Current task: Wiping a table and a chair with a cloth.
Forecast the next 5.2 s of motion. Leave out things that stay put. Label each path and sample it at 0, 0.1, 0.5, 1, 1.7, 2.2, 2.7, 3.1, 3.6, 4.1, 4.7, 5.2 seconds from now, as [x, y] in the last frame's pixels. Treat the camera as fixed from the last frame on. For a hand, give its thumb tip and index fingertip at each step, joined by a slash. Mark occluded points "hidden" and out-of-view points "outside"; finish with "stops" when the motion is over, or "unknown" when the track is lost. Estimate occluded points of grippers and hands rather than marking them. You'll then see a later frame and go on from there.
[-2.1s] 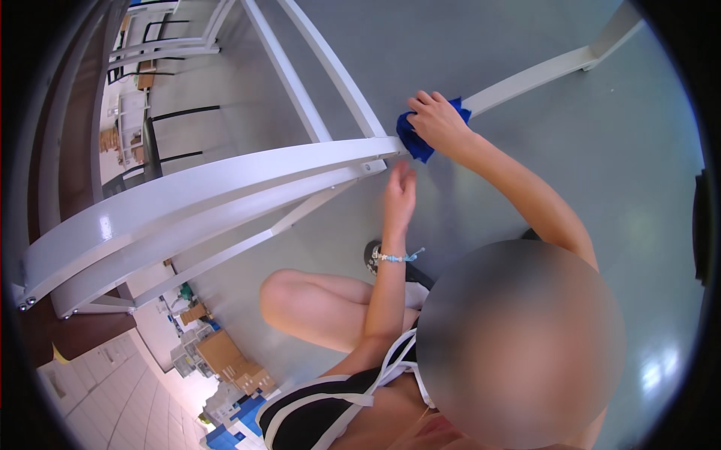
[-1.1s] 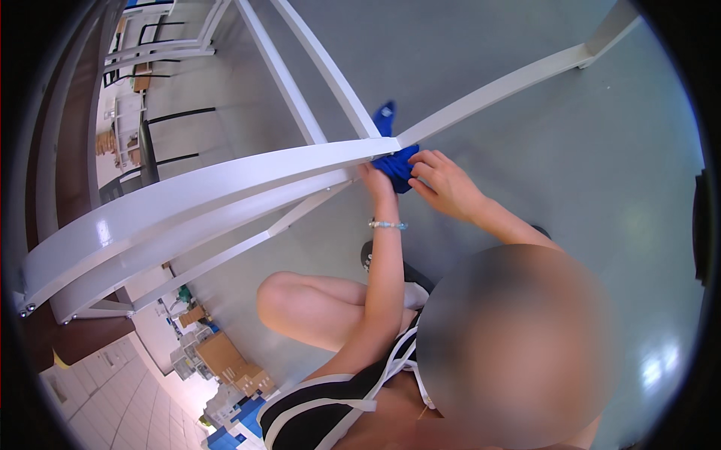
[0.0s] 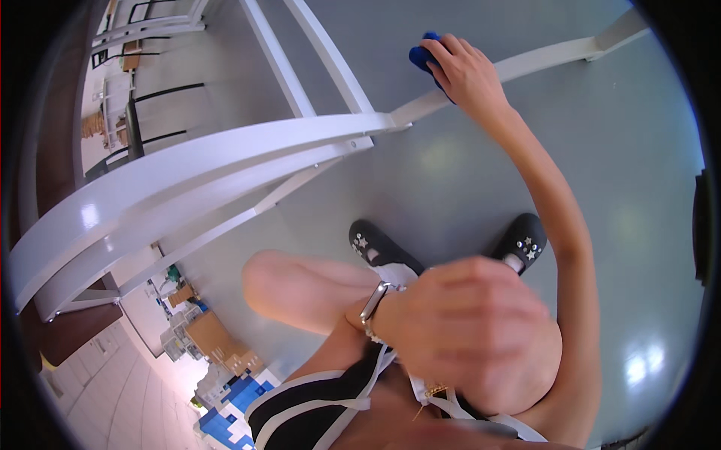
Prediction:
blue cloth: [428, 58] [443, 67] [463, 83] [441, 82] [445, 82] [445, 81] [445, 81] [425, 107] [591, 52] [473, 97] [552, 47] [569, 75]
left hand: [509, 342]/[514, 352] [500, 363]/[500, 367] [497, 390]/[486, 386] [440, 402]/[444, 417] [418, 369]/[427, 422] [425, 375]/[429, 426] [426, 387]/[423, 423] [497, 330]/[492, 343] [567, 403]/[562, 401] [488, 415]/[476, 406] [554, 376]/[568, 379] [361, 299]/[356, 300]
right hand: [429, 61]/[432, 51] [440, 69]/[445, 61] [452, 74]/[459, 71] [441, 75]/[448, 70] [444, 76]/[449, 69] [445, 75]/[450, 68] [446, 75]/[449, 68] [418, 127]/[411, 118] [590, 63]/[586, 43] [439, 108]/[439, 103] [551, 58]/[551, 52] [591, 75]/[577, 68]

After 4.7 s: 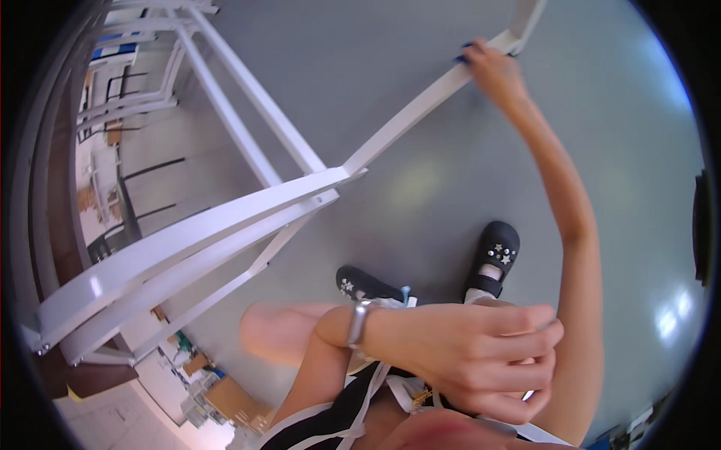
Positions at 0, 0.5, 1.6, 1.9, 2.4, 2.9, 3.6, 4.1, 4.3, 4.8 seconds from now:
blue cloth: [466, 54] [497, 73] [376, 113] [47, 114] [58, 279] [160, 320] [197, 315] [216, 289] [190, 300] [117, 300]
left hand: [520, 369]/[532, 369] [333, 336]/[326, 337] [293, 303]/[290, 311] [308, 304]/[302, 307] [327, 305]/[318, 302] [221, 319]/[182, 315] [206, 318]/[203, 295] [220, 284]/[214, 284] [188, 315]/[180, 322] [142, 296]/[119, 319]
right hand: [468, 65]/[466, 59] [517, 64]/[503, 62] [390, 82]/[374, 78] [75, 179]/[55, 101] [89, 290]/[72, 302] [183, 340]/[160, 339] [179, 303]/[143, 311] [187, 295]/[171, 303] [170, 295]/[148, 302] [123, 323]/[89, 320]

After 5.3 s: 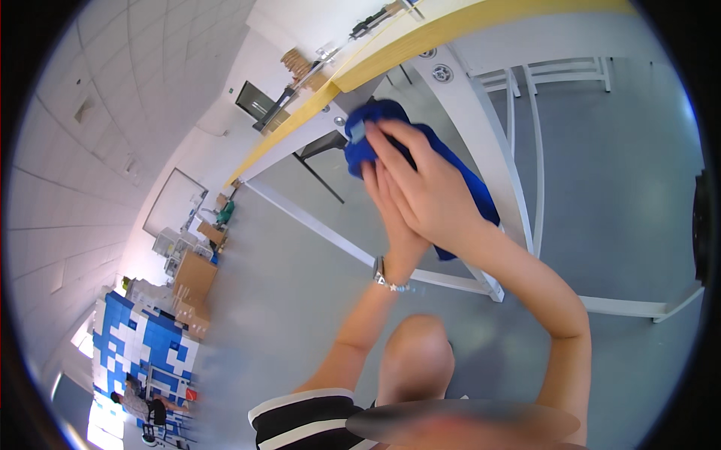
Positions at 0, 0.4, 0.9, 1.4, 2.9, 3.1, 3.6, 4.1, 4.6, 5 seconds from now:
blue cloth: [411, 152] [403, 174] [365, 168] [410, 265] [420, 170] [343, 179] [322, 184] [336, 160] [302, 128] [322, 144]
black plastic chair: [323, 144] [323, 144] [323, 144] [323, 144] [323, 144] [323, 144] [323, 144] [323, 144] [323, 144] [294, 116]
left hand: [422, 178]/[383, 152] [371, 172]/[375, 149] [349, 171]/[327, 138] [380, 234]/[390, 227] [145, 273]/[158, 271] [162, 269]/[171, 268] [185, 197]/[192, 194] [204, 183]/[209, 182] [242, 139]/[246, 138] [276, 124]/[280, 125]
right hand: [387, 178]/[369, 136] [392, 234]/[362, 222] [426, 220]/[406, 189] [436, 285]/[441, 248] [400, 223]/[417, 177] [330, 210]/[338, 184] [311, 209]/[320, 186] [335, 149]/[345, 150] [299, 121]/[311, 122] [313, 153]/[323, 147]

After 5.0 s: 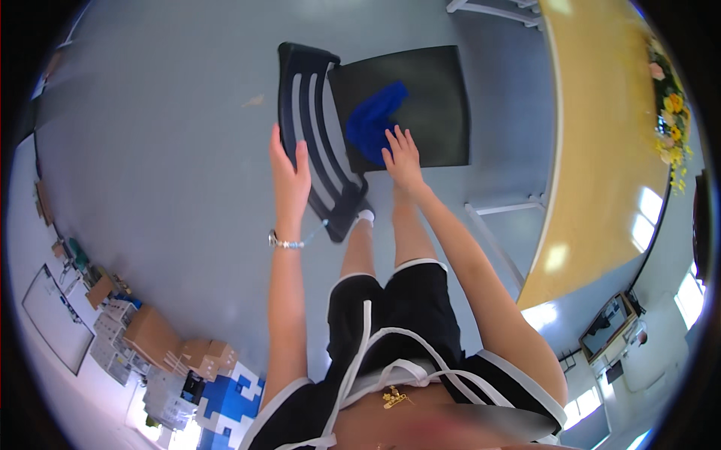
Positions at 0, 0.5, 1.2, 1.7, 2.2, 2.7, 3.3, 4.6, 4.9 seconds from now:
blue cloth: [374, 121] [371, 161] [361, 169] [384, 75] [369, 175] [448, 135] [415, 74] [419, 181] [525, 192]
black plastic chair: [372, 118] [367, 108] [368, 105] [357, 109] [364, 108] [366, 110] [371, 109] [454, 122] [528, 138]
left hand: [298, 146]/[280, 131] [275, 182]/[263, 174] [283, 177]/[275, 170] [278, 174]/[271, 168] [276, 179]/[269, 171] [272, 179]/[265, 170] [274, 175]/[266, 167] [373, 106]/[373, 110] [496, 114]/[495, 116]
right hand: [384, 151]/[389, 132] [367, 177]/[354, 162] [349, 185]/[351, 183] [405, 73]/[391, 61] [371, 189]/[365, 185] [445, 157]/[435, 143] [436, 78]/[423, 57] [382, 176]/[386, 170] [496, 178]/[497, 173]

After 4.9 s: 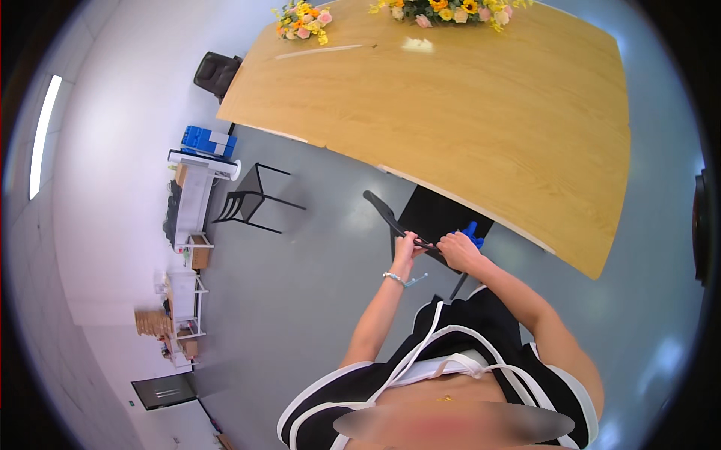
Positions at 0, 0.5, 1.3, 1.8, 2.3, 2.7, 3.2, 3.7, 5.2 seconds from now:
blue cloth: [470, 235] [492, 246] [416, 222] [331, 148] [344, 160] [339, 156] [334, 152] [339, 142] [305, 104]
black plastic chair: [428, 225] [451, 222] [406, 195] stops
black plastic chair: [248, 197] [248, 197] [248, 197] [248, 197] [245, 200] [253, 200] [268, 205] [298, 221] hidden
left hand: [413, 235]/[413, 237] [441, 245]/[446, 244] [325, 243]/[330, 241] [279, 213]/[283, 215] [245, 203]/[243, 203] [253, 204]/[254, 206] [274, 209]/[274, 210] [298, 259]/[298, 258] [341, 167]/[348, 171]
right hand: [443, 256]/[443, 253] [479, 257]/[477, 253] [405, 198]/[405, 197] [326, 136]/[330, 136] [343, 152]/[348, 151] [338, 168]/[344, 168] [332, 140]/[336, 140] [334, 129]/[338, 129] [305, 114]/[306, 106]

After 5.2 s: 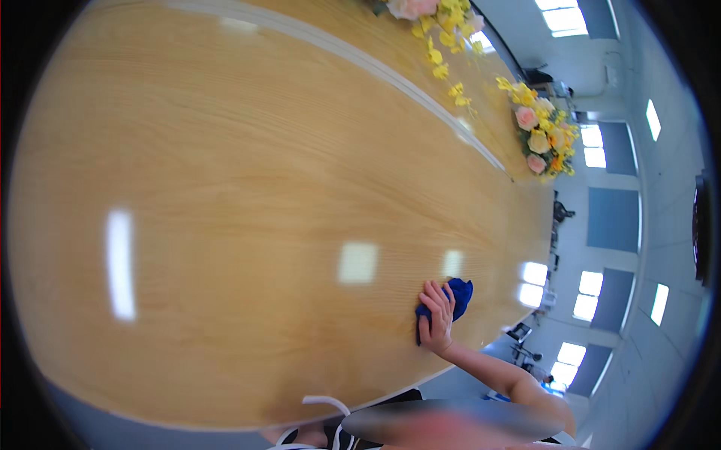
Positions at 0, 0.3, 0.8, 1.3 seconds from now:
blue cloth: [451, 301] [449, 303] [442, 310] [468, 285]
left hand: [380, 332]/[373, 327] [387, 322]/[380, 314] [344, 300]/[335, 282] [327, 328]/[313, 306]
right hand: [424, 315]/[423, 296] [420, 317]/[419, 297] [414, 311]/[426, 297] [453, 300]/[459, 291]

